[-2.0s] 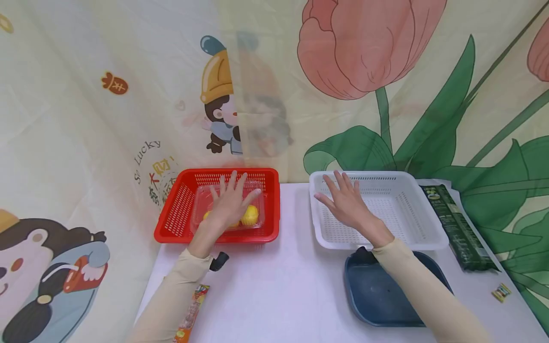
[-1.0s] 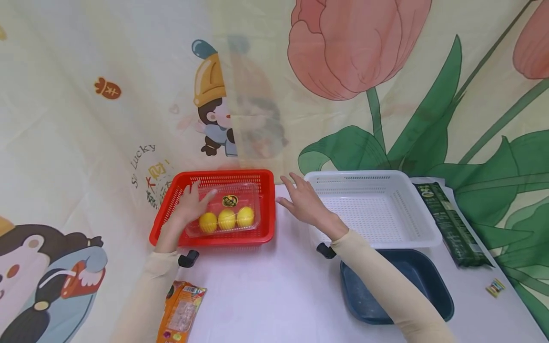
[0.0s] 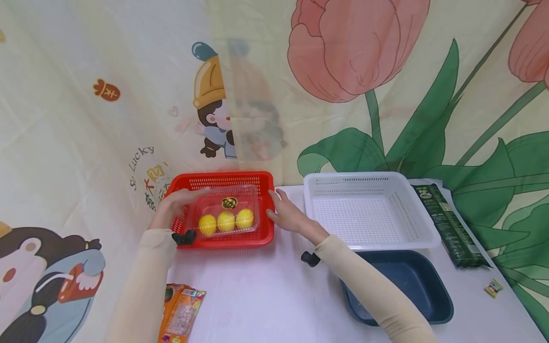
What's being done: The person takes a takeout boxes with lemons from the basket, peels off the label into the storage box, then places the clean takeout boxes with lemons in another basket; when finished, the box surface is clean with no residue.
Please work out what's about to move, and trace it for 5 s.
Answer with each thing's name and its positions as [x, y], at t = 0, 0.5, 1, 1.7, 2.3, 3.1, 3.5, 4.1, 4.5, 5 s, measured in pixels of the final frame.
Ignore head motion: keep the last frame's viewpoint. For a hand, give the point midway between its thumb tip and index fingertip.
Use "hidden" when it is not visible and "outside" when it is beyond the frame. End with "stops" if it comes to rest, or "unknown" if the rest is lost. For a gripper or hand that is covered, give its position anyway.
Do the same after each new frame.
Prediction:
clear plastic box of lemons: [224, 211] [224, 211] [223, 211] [225, 209] [227, 209] [223, 203] [218, 203] [220, 222] [224, 239] [231, 270]
round black and gold label sticker: [229, 203] [229, 203] [229, 202] [231, 202] [234, 201] [230, 195] [225, 194] [228, 212] [232, 231] [238, 263]
left hand: [201, 190] [199, 195] [198, 196] [202, 195] [204, 191] [201, 185] [197, 182] [196, 194] [197, 207] [200, 235]

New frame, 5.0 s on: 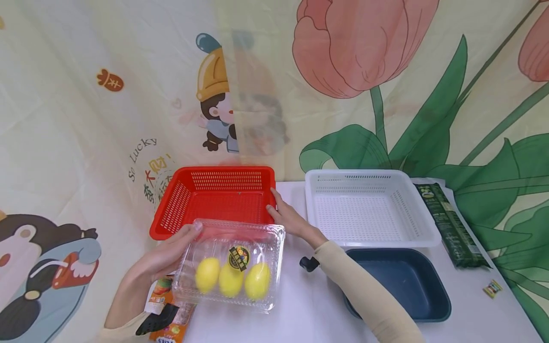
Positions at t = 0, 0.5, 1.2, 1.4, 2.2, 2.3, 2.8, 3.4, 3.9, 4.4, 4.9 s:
clear plastic box of lemons: [231, 264] [235, 283] [239, 290] stops
round black and gold label sticker: [238, 257] [243, 278] [248, 286] [249, 285] [249, 282] [249, 282] [249, 282] [249, 282] hidden hidden hidden
left hand: [201, 228] [202, 247] [203, 257] [203, 257] [211, 257] stops
right hand: [267, 197] [267, 197] [267, 197] [267, 197] [267, 196] [268, 195] [254, 195] [229, 263] [239, 284] stops

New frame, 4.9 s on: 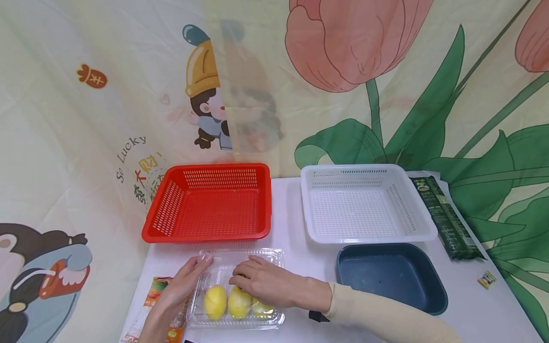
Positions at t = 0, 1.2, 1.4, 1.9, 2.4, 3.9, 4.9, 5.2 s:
round black and gold label sticker: hidden [247, 284] [249, 281] [283, 253] [336, 241] [375, 272] stops
right hand: [237, 288] [243, 289] [245, 285] [280, 255] [333, 241] [371, 272] stops

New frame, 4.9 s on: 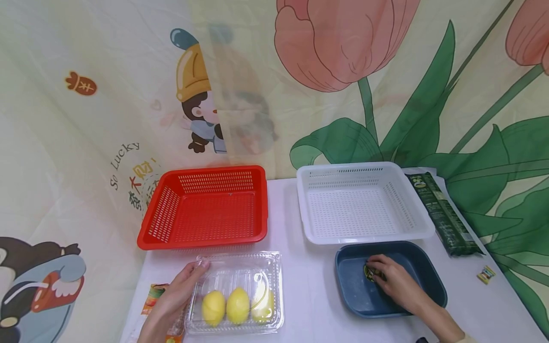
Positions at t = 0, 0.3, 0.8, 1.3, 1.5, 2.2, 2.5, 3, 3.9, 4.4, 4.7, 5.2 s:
right hand: [369, 273] [369, 275] [365, 272] [357, 257] [364, 236] [389, 187] [398, 183] [405, 187] [405, 192] stops

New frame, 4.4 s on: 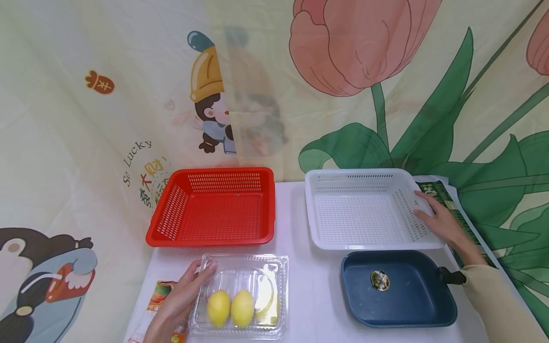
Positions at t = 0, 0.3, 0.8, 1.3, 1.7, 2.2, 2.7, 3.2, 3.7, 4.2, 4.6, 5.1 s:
clear plastic box of lemons: [241, 295] [241, 296] [244, 300] [246, 282] [271, 258] [305, 227] [343, 208] [358, 202] [367, 202] [376, 204] [374, 206] [370, 208]
left hand: [212, 263] [211, 264] [212, 263] [213, 240] [236, 216] [270, 188] [305, 174] [324, 173] [336, 173] [346, 178] [340, 182] [338, 184]

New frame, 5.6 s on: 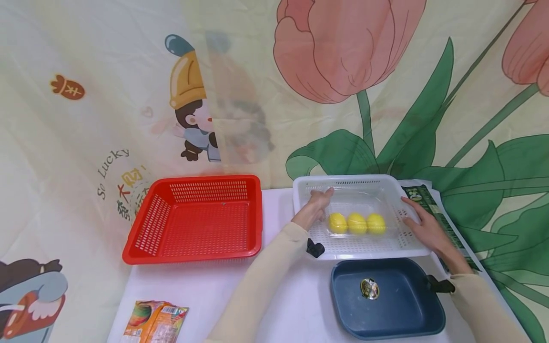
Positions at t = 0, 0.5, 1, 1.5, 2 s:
left hand: [320, 190] [321, 193] [319, 192] [322, 184] [323, 176]

